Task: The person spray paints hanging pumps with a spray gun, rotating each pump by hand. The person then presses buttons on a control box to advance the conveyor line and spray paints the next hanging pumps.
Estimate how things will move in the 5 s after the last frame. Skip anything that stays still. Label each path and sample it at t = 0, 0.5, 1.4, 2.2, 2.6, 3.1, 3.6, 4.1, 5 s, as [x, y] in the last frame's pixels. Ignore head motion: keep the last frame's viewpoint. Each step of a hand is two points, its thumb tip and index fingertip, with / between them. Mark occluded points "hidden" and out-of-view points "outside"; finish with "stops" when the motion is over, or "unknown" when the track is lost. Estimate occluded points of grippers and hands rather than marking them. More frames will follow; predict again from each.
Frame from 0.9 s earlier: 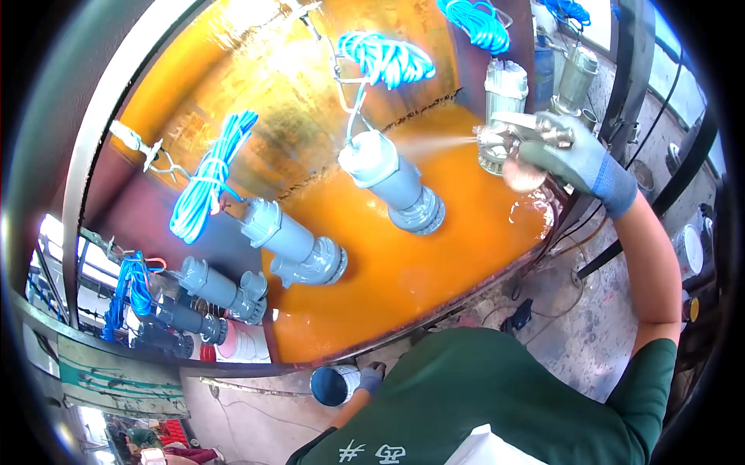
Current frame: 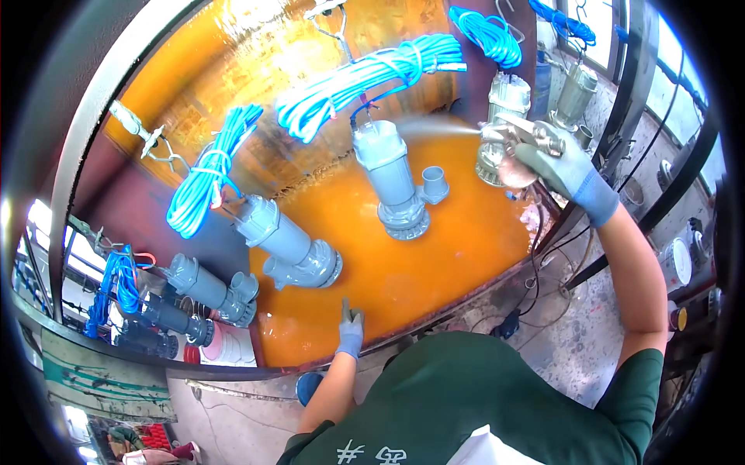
metal spray gun: [514, 139] [513, 156] [528, 97] [530, 146] [533, 237] [512, 267] [560, 214] [554, 233] [519, 185]
grey submersible pump: [393, 180] [393, 180] [393, 180] [393, 180] [393, 180] [435, 188] [416, 176] [411, 182] [407, 174]
coiled blue power cable: [367, 76] [367, 76] [367, 76] [367, 76] [367, 76] [322, 92] [326, 71] [338, 63] [336, 63]
left hand: [358, 315]/[348, 300] [365, 374]/[363, 369] [363, 378]/[359, 372] [367, 381]/[364, 376] [342, 338]/[332, 323] [293, 129]/[275, 101] [274, 117]/[268, 98] [280, 108]/[280, 98] [289, 110]/[285, 98]
right hand: [518, 150]/[508, 132] [522, 169]/[505, 140] [539, 112]/[524, 97] [536, 160]/[532, 142] [535, 256]/[529, 239] [516, 280]/[511, 270] [558, 227]/[557, 218] [566, 260]/[577, 244] [528, 202]/[538, 170]

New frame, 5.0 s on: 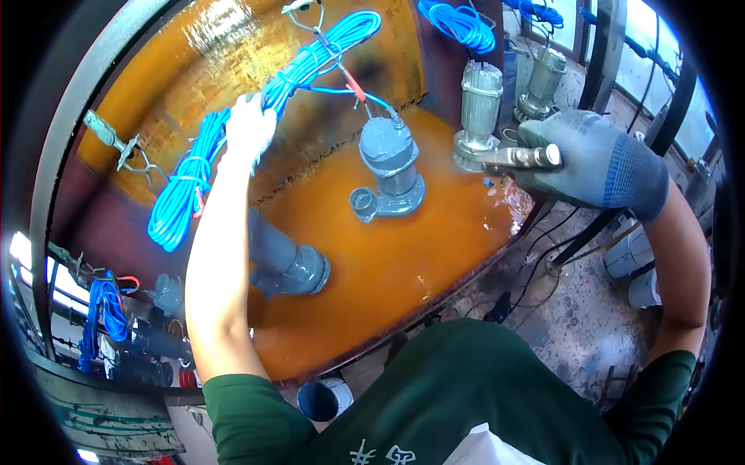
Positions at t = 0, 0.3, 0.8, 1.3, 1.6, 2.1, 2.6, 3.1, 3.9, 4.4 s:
metal spray gun: [512, 159] [504, 156] [518, 252] [512, 279] [529, 221] [502, 237] [504, 123] [488, 101] [501, 196] [525, 184]
grey submersible pump: [391, 165] [391, 166] [401, 181] [391, 183] [390, 178] [396, 173] [396, 174] [394, 166] [401, 176] [385, 187]
coiled blue power cable: [312, 60] [319, 55] [364, 43] [385, 41] [394, 44] [384, 59] [366, 66] [364, 66] [381, 59] [362, 54]
left hand: [267, 111]/[262, 99] [263, 105]/[261, 85] [322, 69]/[322, 47] [405, 41]/[400, 25] [400, 45]/[394, 34] [381, 51]/[367, 57] [335, 73]/[323, 78] [324, 78]/[316, 82] [360, 61]/[363, 51] [350, 308]/[352, 304]
right hand: [523, 174]/[528, 144] [515, 183]/[518, 167] [522, 267]/[521, 258] [510, 293]/[511, 281] [530, 237]/[530, 220] [517, 251]/[511, 228] [516, 143]/[516, 129] [494, 120]/[498, 114] [505, 209]/[502, 200] [528, 203]/[525, 185]

